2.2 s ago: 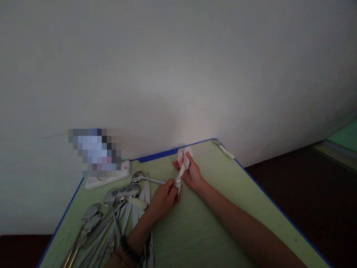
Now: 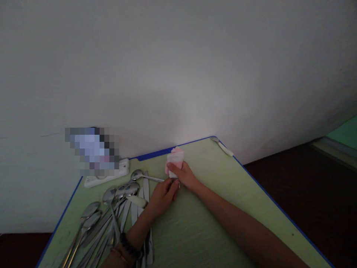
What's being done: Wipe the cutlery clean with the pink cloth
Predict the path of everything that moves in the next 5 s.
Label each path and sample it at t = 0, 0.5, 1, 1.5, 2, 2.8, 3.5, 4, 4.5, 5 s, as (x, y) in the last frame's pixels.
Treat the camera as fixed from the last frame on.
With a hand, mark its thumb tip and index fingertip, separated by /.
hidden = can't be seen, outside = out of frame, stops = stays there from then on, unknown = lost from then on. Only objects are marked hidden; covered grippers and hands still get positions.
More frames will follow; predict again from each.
pink and white cloth: (175, 161) (171, 161) (176, 161) (183, 155) (184, 155) (184, 155) (180, 158) (182, 157) (175, 160) (182, 157)
white-handled fork: (175, 177) (173, 176) (175, 177) (178, 172) (181, 173) (180, 175) (176, 171) (177, 170) (172, 170) (170, 170)
left hand: (178, 180)/(176, 192) (172, 175)/(172, 188) (176, 180)/(175, 191) (174, 182)/(174, 195) (178, 184)/(177, 194) (183, 190)/(177, 192) (180, 183)/(179, 192) (178, 183)/(179, 192) (175, 182)/(174, 191) (161, 176)/(165, 188)
right hand: (168, 163)/(168, 169) (170, 167)/(168, 165) (170, 162)/(171, 167) (182, 151)/(178, 156) (181, 151)/(179, 157) (186, 148)/(182, 152) (178, 154)/(176, 159) (186, 148)/(179, 155) (173, 157)/(172, 160) (181, 149)/(181, 153)

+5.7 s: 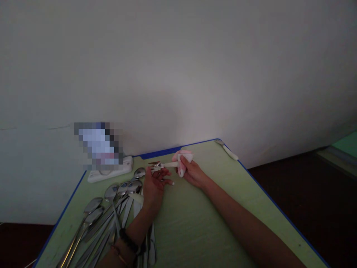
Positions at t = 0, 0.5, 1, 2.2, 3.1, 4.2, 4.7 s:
white-handled fork: (165, 165) (162, 168) (155, 173) (189, 176) (179, 171) (184, 167) (182, 164)
left hand: (153, 165)/(161, 164) (159, 165)/(163, 166) (156, 165)/(161, 171) (182, 176)/(186, 175) (185, 179)/(184, 185) (185, 180)/(185, 190) (183, 177)/(183, 188)
right hand: (181, 156)/(178, 160) (181, 155)/(178, 158) (188, 156)/(186, 154) (194, 150)/(188, 153) (181, 158)/(180, 160) (185, 152)/(182, 161) (182, 157)/(178, 162)

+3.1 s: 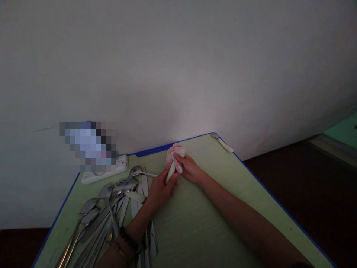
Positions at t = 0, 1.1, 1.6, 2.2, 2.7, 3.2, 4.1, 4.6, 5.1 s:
white-handled fork: (172, 167) (178, 163) (176, 160) (171, 159) (173, 160) (173, 158) (176, 166) (179, 167) (172, 165)
left hand: (178, 174)/(178, 180) (179, 176)/(179, 185) (177, 173)/(178, 183) (175, 172)/(177, 182) (179, 176)/(177, 187) (172, 170)/(176, 182) (177, 175)/(177, 185) (179, 176)/(177, 185) (172, 170)/(175, 179)
right hand: (174, 153)/(174, 155) (178, 148)/(175, 156) (175, 152)/(172, 158) (171, 164)/(169, 162) (168, 161)/(170, 167) (170, 163)/(168, 165) (174, 153)/(173, 155) (183, 147)/(176, 153) (180, 148)/(177, 149)

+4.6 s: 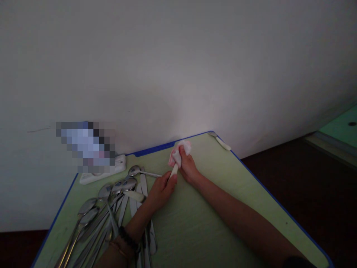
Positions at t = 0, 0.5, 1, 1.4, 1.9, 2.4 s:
white-handled fork: (176, 165) (170, 164) (173, 166) (176, 165) (172, 165) (170, 160)
left hand: (176, 174)/(175, 184) (170, 169)/(173, 178) (175, 174)/(175, 180) (177, 174)/(177, 182) (174, 171)/(175, 179) (170, 168)/(172, 177)
right hand: (181, 146)/(174, 152) (177, 147)/(174, 148) (171, 153)/(172, 151) (180, 145)/(174, 149) (173, 152)/(172, 152) (184, 143)/(180, 144)

